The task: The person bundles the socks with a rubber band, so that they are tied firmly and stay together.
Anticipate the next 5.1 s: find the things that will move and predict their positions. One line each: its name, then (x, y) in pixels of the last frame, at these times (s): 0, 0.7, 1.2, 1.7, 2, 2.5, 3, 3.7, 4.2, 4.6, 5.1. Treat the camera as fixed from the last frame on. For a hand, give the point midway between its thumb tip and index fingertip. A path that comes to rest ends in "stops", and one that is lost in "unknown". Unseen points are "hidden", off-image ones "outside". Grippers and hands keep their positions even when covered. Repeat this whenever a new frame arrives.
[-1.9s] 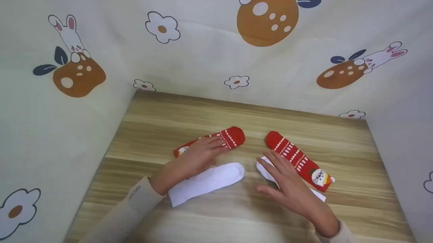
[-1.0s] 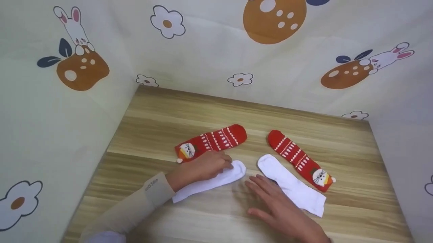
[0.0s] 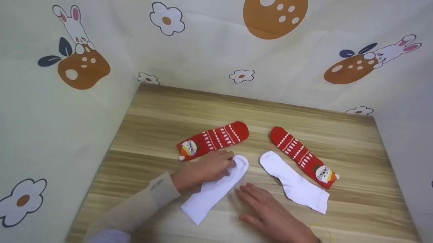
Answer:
white sock: (216, 190) (218, 192) (220, 191) (228, 194) (233, 196) (238, 196) (239, 195) (239, 199) stops
left hand: (230, 174) (231, 172) (232, 172) (233, 171) (237, 172) (231, 177) (228, 182) (224, 192) (230, 188) (244, 176) (255, 166)
right hand: (235, 206) (215, 226) (207, 232) (223, 229) (233, 227) (244, 219) (255, 213) (260, 209) (260, 209) (272, 205) (300, 198)

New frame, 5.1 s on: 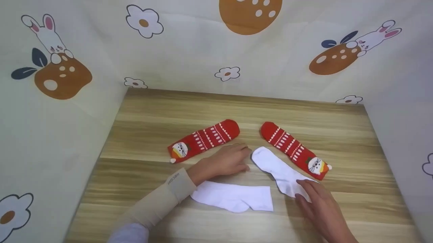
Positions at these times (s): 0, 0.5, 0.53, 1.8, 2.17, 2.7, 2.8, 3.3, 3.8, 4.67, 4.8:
white sock: (286, 175) (287, 175) (287, 175) (287, 177) (287, 180) (284, 174) (283, 174) (276, 168) (269, 162) (256, 162) (254, 164)
left hand: (247, 163) (253, 161) (254, 161) (257, 155) (257, 157) (252, 157) (250, 157) (243, 154) (235, 154) (220, 153) (218, 157)
right hand: (293, 191) (306, 192) (307, 192) (309, 192) (314, 194) (315, 190) (313, 189) (306, 180) (299, 169) (289, 164) (287, 165)

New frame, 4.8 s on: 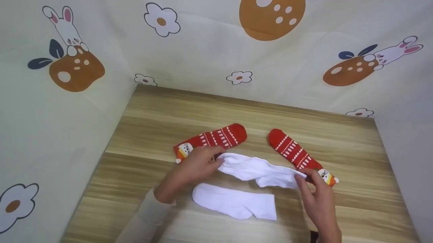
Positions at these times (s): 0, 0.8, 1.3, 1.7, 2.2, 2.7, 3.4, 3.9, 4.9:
white sock: (261, 171) (247, 187) (241, 195) (238, 198) stops
left hand: (224, 161) (210, 177) (206, 184) (203, 189) (201, 190) (206, 177) (204, 152) (194, 149) (185, 152)
right hand: (294, 175) (278, 184) (270, 195) (267, 198) (266, 200) (266, 199) (271, 179) (259, 159) (244, 149)

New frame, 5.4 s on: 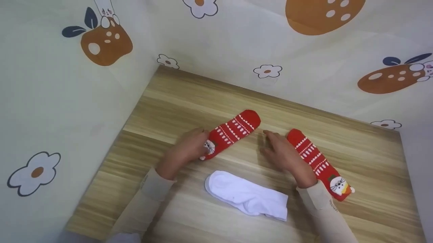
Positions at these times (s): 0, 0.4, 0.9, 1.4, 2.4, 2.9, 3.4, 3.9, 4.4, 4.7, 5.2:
red patterned sock with cat face: (228, 134) (227, 130) (233, 129) (236, 131) (240, 143) (242, 149) (244, 154) (244, 154) (244, 155) (246, 156) (253, 153)
left hand: (206, 146) (215, 149) (222, 156) (226, 160) (211, 142) (210, 135) (211, 139) (211, 141) (210, 142) (211, 147) (216, 146)
right hand: (259, 142) (258, 143) (253, 152) (242, 157) (259, 162) (264, 166) (266, 165) (269, 163) (268, 164) (269, 165) (279, 168)

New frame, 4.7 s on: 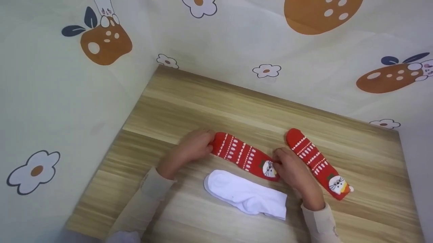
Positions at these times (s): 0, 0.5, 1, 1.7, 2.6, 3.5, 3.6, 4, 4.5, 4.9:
red patterned sock with cat face: (245, 155) (252, 152) (255, 160) (262, 175) (249, 191) (245, 193) stops
left hand: (210, 146) (215, 145) (224, 147) (226, 157) (216, 172) (215, 176) (218, 171) (230, 154) (247, 140) (260, 136)
right hand: (268, 164) (279, 168) (282, 172) (294, 185) (281, 196) (280, 194) (286, 191) (304, 181) (321, 171) (331, 169)

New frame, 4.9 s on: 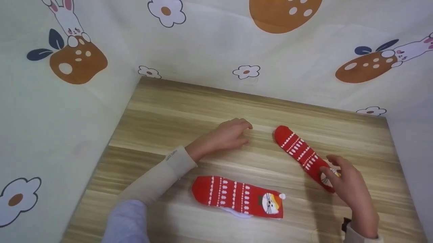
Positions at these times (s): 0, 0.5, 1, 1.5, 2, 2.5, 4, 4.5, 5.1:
red patterned sock with cat face: (306, 158) (307, 158) (308, 157) (307, 156) (307, 158) (306, 160) (284, 152) (273, 155) (262, 164)
left hand: (247, 137) (262, 134) (273, 134) (279, 132) (280, 133) (278, 135) (247, 132) (235, 140) (222, 153)
right hand: (320, 163) (327, 165) (330, 167) (329, 175) (328, 178) (325, 180) (308, 166) (300, 168) (289, 172)

